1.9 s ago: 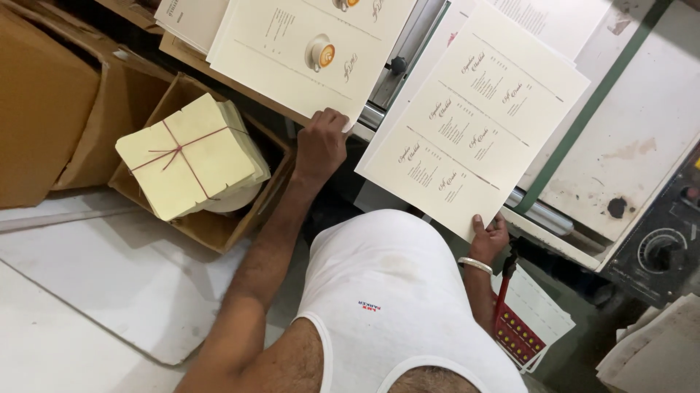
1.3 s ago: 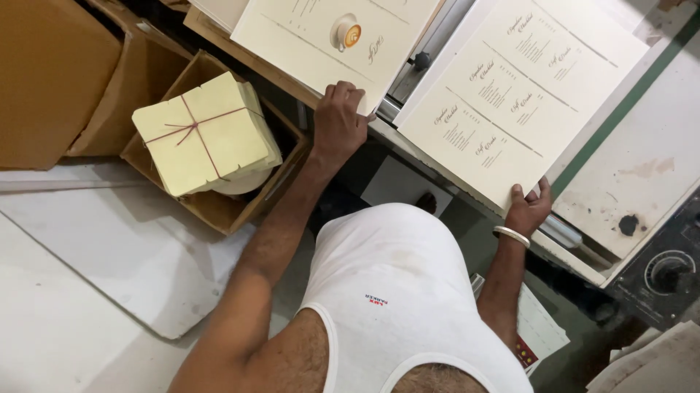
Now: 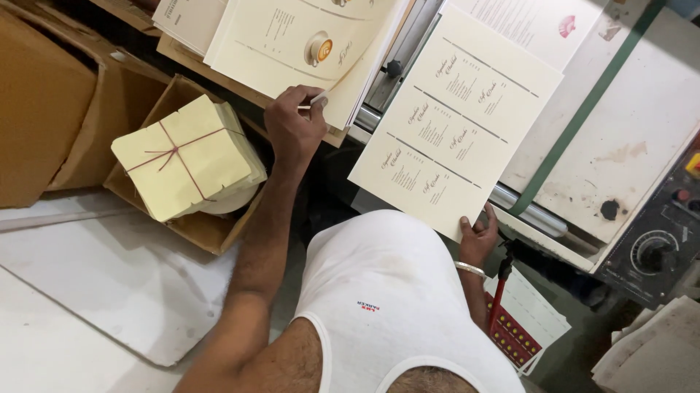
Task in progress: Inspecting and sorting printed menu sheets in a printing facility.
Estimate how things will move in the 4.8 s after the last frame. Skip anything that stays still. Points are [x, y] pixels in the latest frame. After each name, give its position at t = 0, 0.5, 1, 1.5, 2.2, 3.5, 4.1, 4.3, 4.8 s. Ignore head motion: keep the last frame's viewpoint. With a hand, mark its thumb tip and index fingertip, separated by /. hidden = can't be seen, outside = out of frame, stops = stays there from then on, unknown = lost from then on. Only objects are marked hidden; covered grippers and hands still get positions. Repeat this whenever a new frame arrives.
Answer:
cream text menu sheet: [456, 122] [469, 93] [502, 69] hidden hidden hidden hidden hidden hidden
coffee cup menu sheet: [301, 38] [300, 39] [362, 59] [491, 98] [469, 109] [564, 28] hidden hidden hidden
iced drink menu sheet: hidden hidden [263, 87] [308, 49] [312, 54] [482, 111] [461, 122] [469, 109] [511, 83]
cream text menu sheet: hidden hidden [238, 43] hidden hidden [313, 51] [307, 55] [308, 54] [370, 68]
left hand: [321, 99]/[321, 91] [318, 99]/[317, 92] [381, 172]/[395, 160] [348, 118]/[346, 105] [343, 128]/[345, 114] [349, 126]/[346, 112] [329, 98]/[325, 96] [323, 95]/[319, 92] [422, 157]/[418, 156]
right hand: [462, 219]/[487, 203] [488, 188]/[504, 175] [419, 150]/[421, 146] [484, 196]/[504, 180] [471, 208]/[491, 193] [478, 204]/[503, 189] [469, 214]/[493, 197] [483, 200]/[502, 189] [445, 160]/[435, 153]

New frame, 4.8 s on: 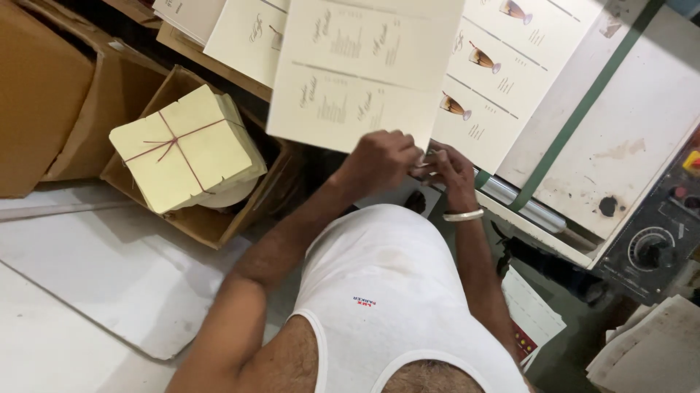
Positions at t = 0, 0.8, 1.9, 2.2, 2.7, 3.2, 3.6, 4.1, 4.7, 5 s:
cream text menu sheet: [361, 55] [466, 100] [494, 54] [494, 54] [494, 54] hidden hidden hidden hidden hidden
iced drink menu sheet: [247, 37] [294, 40] [282, 37] [385, 62] [465, 108] [451, 117] [457, 85] [535, 9] stops
cream text menu sheet: hidden hidden hidden [298, 47] [298, 47] [298, 47] [298, 47] [338, 44] [472, 102] [465, 122]
maroon striped sheet: hidden hidden hidden hidden hidden hidden hidden [241, 6] [241, 6] [292, 40]
left hand: [416, 148]/[412, 147] [326, 91]/[324, 91] [324, 73]/[329, 76] [414, 183]/[410, 171] [332, 124]/[334, 94] [335, 124]/[335, 98] [332, 123]/[323, 100] [382, 147]/[388, 141] [342, 125]/[338, 81] [334, 102]/[331, 95]
right hand: [439, 151]/[428, 144] [468, 199]/[495, 184] [475, 145]/[482, 133] [440, 146]/[443, 134] [467, 200]/[493, 185] [459, 207]/[486, 192] [475, 177]/[493, 166] [439, 146]/[417, 144] [489, 191]/[516, 174] [471, 203]/[496, 190]

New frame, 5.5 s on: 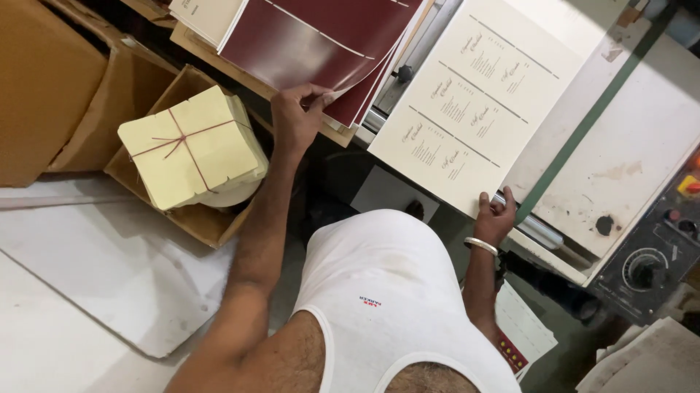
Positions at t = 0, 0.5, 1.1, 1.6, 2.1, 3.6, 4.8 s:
cream text menu sheet: [476, 109] outside outside outside outside hidden hidden
maroon striped sheet: [315, 44] outside [447, 95] [464, 128] [478, 98] [562, 17] [562, 17]
cream text menu sheet: hidden [355, 64] [355, 64] [333, 20] [338, 2] [466, 134] [578, 20]
maroon striped sheet: hidden hidden hidden hidden hidden [335, 31] [424, 111]
left hand: [331, 97]/[331, 93] [276, 72]/[280, 69] [356, 152]/[344, 106] [343, 132]/[341, 117] [342, 129]/[342, 111] [339, 105]/[335, 107] [428, 223]/[444, 189]
right hand: [483, 198]/[506, 186] [482, 179]/[498, 171] [475, 177]/[501, 154] [465, 216]/[493, 203] [488, 188]/[510, 181] [466, 223]/[488, 211] [483, 185]/[493, 166]

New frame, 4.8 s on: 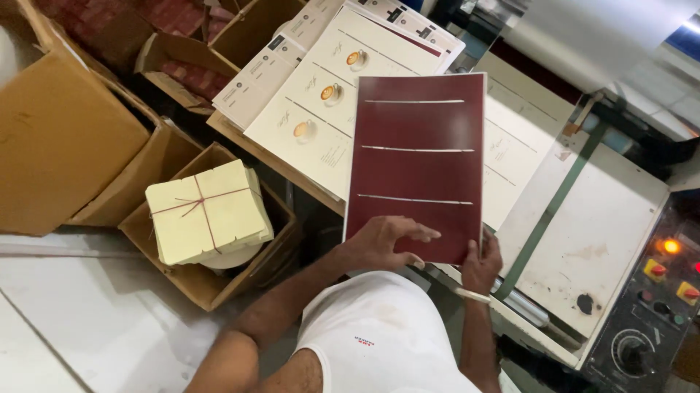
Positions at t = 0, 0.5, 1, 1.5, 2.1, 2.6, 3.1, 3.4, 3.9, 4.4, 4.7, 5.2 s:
maroon striped sheet: [418, 164] [469, 192] [466, 185] [526, 101] [526, 101] [526, 101] [526, 101] [526, 101] hidden hidden hidden hidden
coffee cup menu sheet: [323, 98] [323, 98] [323, 98] [324, 116] [436, 180] [465, 189] [463, 176] [514, 119] stops
maroon striped sheet: hidden hidden hidden [369, 147] [369, 147] [353, 103] [349, 108] [354, 96] [397, 153] [461, 192] [451, 199] [464, 172]
coffee cup menu sheet: hidden hidden hidden hidden hidden hidden hidden [362, 166] [362, 166] [343, 116] stops
left hand: [421, 268]/[435, 236] outside [359, 199]/[361, 172] [337, 148]/[339, 147] [359, 200]/[358, 177] [355, 183]/[354, 170] [352, 174]/[350, 171] [345, 166]/[343, 165] [401, 242]/[401, 231] [359, 176]/[361, 171] [353, 169]/[347, 162] [341, 159]/[341, 154]
right hand: [472, 242]/[480, 226] [469, 281]/[489, 271] [466, 275]/[486, 263] [494, 242]/[513, 235] [486, 258]/[496, 243] [462, 280]/[481, 267] [470, 262]/[490, 252] [489, 250]/[511, 243] [453, 232]/[457, 219] [462, 282]/[485, 272] [454, 289]/[478, 277] [479, 261]/[492, 251]

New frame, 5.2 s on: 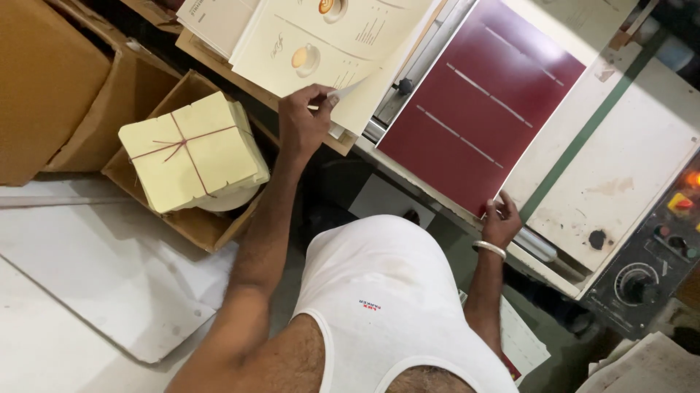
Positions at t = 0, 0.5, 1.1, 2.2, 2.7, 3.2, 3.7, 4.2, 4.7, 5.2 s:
maroon striped sheet: [481, 107] [555, 64] [555, 64] [555, 64] hidden hidden hidden hidden hidden hidden
coffee cup menu sheet: [326, 44] [394, 78] [482, 128] [570, 60] [570, 60] [570, 60] hidden hidden hidden hidden
iced drink menu sheet: hidden [286, 50] [332, 48] [320, 40] [453, 110] [465, 146] [471, 127] [504, 89] stops
coffee cup menu sheet: hidden hidden hidden hidden [313, 52] [327, 49] [311, 51] [344, 53] [483, 112] [461, 149]
left hand: [334, 98]/[333, 91] [425, 188]/[420, 182] [347, 100]/[348, 99] [339, 86]/[345, 85] [378, 148]/[375, 106] [344, 100]/[346, 99] [323, 88]/[322, 80] [393, 118]/[397, 118] [362, 148]/[364, 109] [337, 109]/[341, 102]
right hand: [489, 202]/[503, 191] [440, 167]/[433, 167] [477, 226]/[493, 211] [496, 186]/[511, 177] [487, 199]/[505, 180] [464, 236]/[487, 222] [477, 218]/[498, 207] [467, 170]/[465, 160] [497, 213]/[521, 196] [463, 243]/[485, 228]

